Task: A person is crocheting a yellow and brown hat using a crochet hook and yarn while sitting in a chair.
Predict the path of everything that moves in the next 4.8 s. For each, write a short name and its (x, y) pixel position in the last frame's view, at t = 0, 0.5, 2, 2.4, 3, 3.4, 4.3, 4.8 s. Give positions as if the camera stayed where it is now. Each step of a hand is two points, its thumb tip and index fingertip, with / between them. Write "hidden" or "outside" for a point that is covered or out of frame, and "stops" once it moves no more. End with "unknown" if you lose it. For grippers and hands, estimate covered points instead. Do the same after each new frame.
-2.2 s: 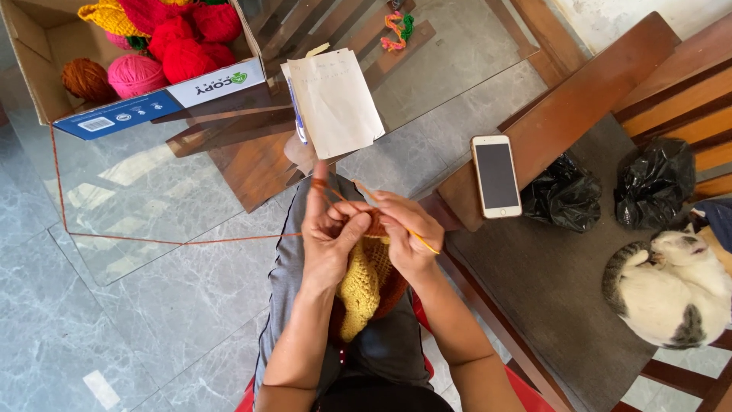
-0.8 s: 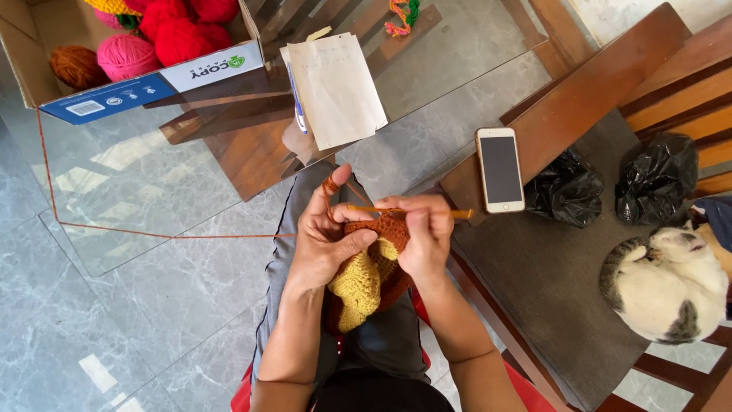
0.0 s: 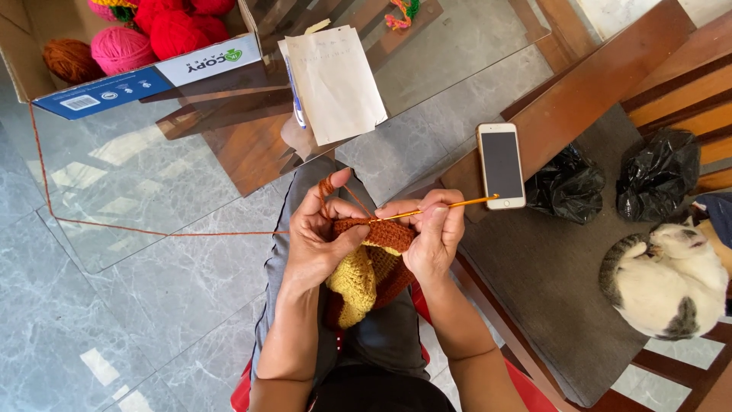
orange crochet hook: (432, 209) (409, 203) (366, 229) (398, 230) (401, 215) (424, 201) (425, 215) (377, 227)
brown yarn strand: (249, 232) (248, 234) (245, 221) (243, 230) (248, 230) (243, 211) (252, 237) (250, 236)
left hand: (368, 229)/(346, 172) (376, 231)/(350, 165) (345, 198)/(311, 169) (358, 219)/(338, 169) (377, 229)/(364, 185) (348, 206)/(345, 229) (383, 225)/(309, 165) (371, 235)/(315, 164)
right hand: (448, 206)/(430, 206) (421, 196)/(407, 201) (360, 224)/(357, 221) (388, 234)/(384, 225) (398, 207)/(389, 209) (432, 196)/(419, 203) (432, 211)/(420, 214) (374, 229)/(377, 227)

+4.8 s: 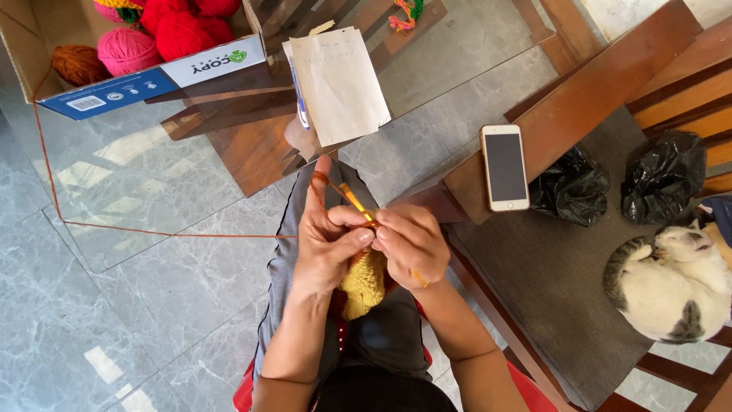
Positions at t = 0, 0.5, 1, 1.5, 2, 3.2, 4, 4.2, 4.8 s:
orange crochet hook: (379, 229) (436, 228) (386, 224) (437, 226) (433, 225) (487, 306) (500, 360) (502, 337) (465, 263)
yellow and brown crocheted hat: (365, 282) (365, 264) (363, 275) (364, 263) (366, 266) (374, 339) (395, 396) (399, 382) (392, 360)
brown yarn strand: (252, 237) (248, 229) (252, 234) (247, 231) (249, 238) (144, 316) (238, 352) stops
left hand: (372, 237)/(316, 165) (362, 231)/(331, 167) (371, 228)/(330, 167) (358, 241)/(350, 181) (354, 248)/(360, 193) (132, 276)/(117, 264) (175, 284)/(248, 212) (354, 407)/(380, 298) (379, 379)/(396, 336)
right hand: (376, 231)/(378, 229) (438, 228)/(427, 228) (373, 225)/(376, 222) (439, 228)/(428, 224) (436, 224)/(425, 219) (494, 304)/(486, 297) (511, 355)/(505, 351) (516, 332)/(513, 330) (480, 260)/(475, 255)

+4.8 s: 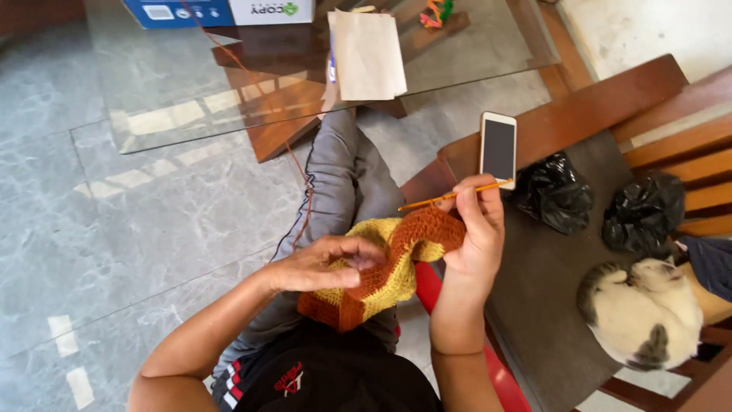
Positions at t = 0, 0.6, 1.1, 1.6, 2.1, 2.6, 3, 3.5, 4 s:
orange crochet hook: (454, 195) (411, 199) (453, 182) (432, 182) (429, 202) (429, 208) (440, 194) (418, 199) (445, 189)
yellow and brown crocheted hat: (375, 268) (347, 254) (362, 259) (363, 260) (358, 269) (357, 269) (363, 262) (379, 269) (366, 268)
brown yarn strand: (304, 183) (304, 183) (296, 152) (296, 165) (344, 178) (371, 194) (383, 205) (373, 148) (373, 172)
left hand: (362, 276)/(382, 255) (322, 224)/(337, 167) (373, 232)/(390, 192) (352, 199)/(360, 211) (345, 214)/(331, 137) (350, 199)/(350, 159) (330, 192)/(356, 199) (409, 200)/(355, 116) (397, 224)/(381, 133)
right hand: (468, 190)/(464, 191) (408, 196)/(408, 198) (454, 178)/(451, 179) (437, 177)/(435, 180) (427, 199)/(423, 200) (433, 200)/(428, 203) (449, 188)/(443, 191) (409, 199)/(414, 198) (464, 186)/(450, 188)

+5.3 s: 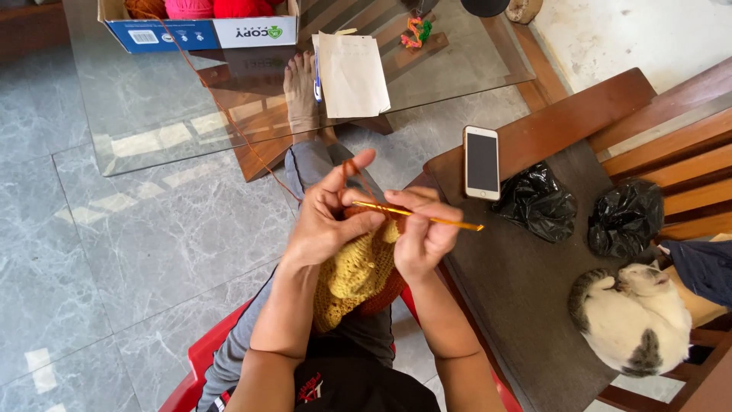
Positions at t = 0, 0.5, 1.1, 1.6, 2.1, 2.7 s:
orange crochet hook: (416, 215) (394, 215) (446, 220) (442, 202) (452, 213) (391, 208)
brown yarn strand: (280, 183) (281, 185) (274, 181) (342, 161) (360, 192) (343, 156)
left hand: (383, 219)/(369, 155) (388, 214)/(357, 147) (371, 212)/(370, 167) (384, 219)/(318, 125) (344, 184)/(343, 201) (381, 207)/(331, 131)
right hand: (424, 216)/(422, 214) (387, 214)/(392, 218) (449, 218)/(448, 221) (453, 204)/(448, 203) (462, 215)/(457, 213) (394, 212)/(399, 212)

